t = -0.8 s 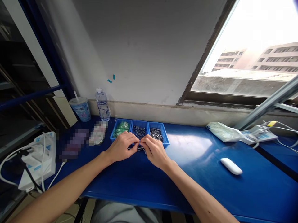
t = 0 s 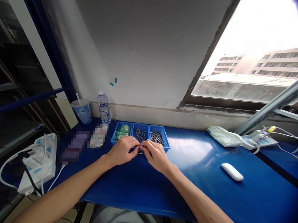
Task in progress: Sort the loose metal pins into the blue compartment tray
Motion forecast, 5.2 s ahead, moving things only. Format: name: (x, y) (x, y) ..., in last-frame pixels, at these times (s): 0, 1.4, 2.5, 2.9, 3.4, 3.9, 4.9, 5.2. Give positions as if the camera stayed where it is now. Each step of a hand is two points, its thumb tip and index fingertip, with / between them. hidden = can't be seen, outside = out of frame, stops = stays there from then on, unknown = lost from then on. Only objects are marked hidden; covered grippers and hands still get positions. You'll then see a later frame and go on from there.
metal pin: hidden hidden hidden (151, 163) (147, 166) (147, 165) (141, 143) (141, 144)
left hand: (138, 146)/(140, 148) (137, 142)/(137, 146) (144, 158)/(143, 158) (146, 161)/(144, 161) (143, 163)/(143, 163) (146, 164)/(145, 165) (141, 145)/(142, 143) (142, 146)/(142, 145)
right hand: (142, 145)/(140, 146) (155, 137)/(149, 139) (148, 141)/(144, 139) (148, 140)/(145, 139) (148, 140)/(145, 138) (147, 141)/(144, 140) (143, 144)/(141, 146) (144, 144)/(141, 146)

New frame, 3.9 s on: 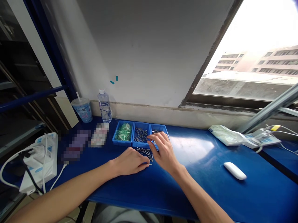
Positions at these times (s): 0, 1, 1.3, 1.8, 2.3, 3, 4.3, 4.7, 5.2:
metal pin: (149, 165) (143, 143) stops
left hand: (148, 164)/(147, 165) (143, 144)/(144, 142) (144, 146)/(144, 145) stops
right hand: (149, 141)/(146, 140) (146, 143)/(143, 145) (146, 144)/(143, 145) (146, 144)/(143, 146) (147, 144)/(144, 148) (146, 143)/(143, 146) (146, 143)/(144, 145) (147, 142)/(146, 146) (148, 142)/(146, 146)

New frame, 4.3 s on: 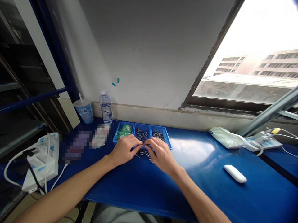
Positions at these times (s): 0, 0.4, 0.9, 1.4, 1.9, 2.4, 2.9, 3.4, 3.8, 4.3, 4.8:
right hand: (146, 144)/(144, 146) (147, 143)/(146, 147) (148, 143)/(146, 147) (148, 142)/(147, 147) (149, 142)/(147, 147) (150, 142)/(148, 147) (152, 141)/(150, 148) (151, 140)/(149, 146) (152, 139)/(150, 144) (160, 133)/(159, 134) (158, 158)/(158, 162)

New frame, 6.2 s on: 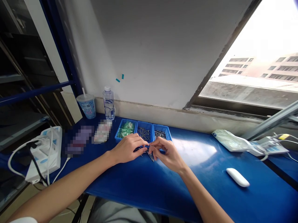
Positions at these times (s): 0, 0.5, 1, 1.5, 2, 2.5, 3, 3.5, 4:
right hand: (151, 148)/(151, 149) (148, 146)/(146, 149) (150, 144)/(146, 147) (151, 144)/(146, 147) (150, 144)/(146, 145) (151, 143)/(148, 146) (150, 143)/(148, 145) (152, 142)/(150, 146) (153, 142)/(150, 142)

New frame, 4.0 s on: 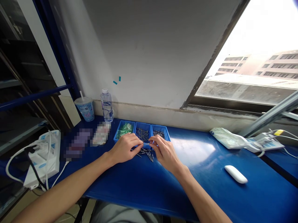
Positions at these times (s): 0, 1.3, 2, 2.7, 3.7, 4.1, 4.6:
metal pin: hidden hidden (149, 161) (148, 158) (145, 147) stops
left hand: (143, 145)/(144, 147) (145, 153)/(148, 153) (146, 160)/(148, 158) (144, 158)/(145, 157) (142, 149)/(144, 147) (142, 148)/(144, 148) (143, 145)/(144, 145)
right hand: (151, 142)/(148, 143) (170, 131)/(165, 129) (152, 142)/(148, 142) (151, 143)/(147, 144) (150, 145)/(146, 149) (147, 145)/(144, 147) (148, 145)/(144, 146)

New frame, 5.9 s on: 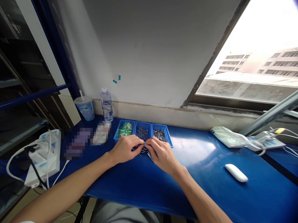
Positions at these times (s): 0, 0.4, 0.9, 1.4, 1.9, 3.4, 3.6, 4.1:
left hand: (143, 145)/(144, 146) (143, 144)/(144, 145) (143, 144)/(143, 145) (142, 143)/(142, 145) (142, 143)/(142, 145) (141, 157)/(142, 158) (139, 156)/(141, 158) (139, 155)/(139, 156)
right hand: (148, 144)/(145, 146) (148, 144)/(146, 147) (150, 142)/(147, 146) (152, 140)/(149, 144) (151, 141)/(150, 144) (169, 129)/(166, 127) (167, 130)/(165, 129) (162, 132)/(160, 131)

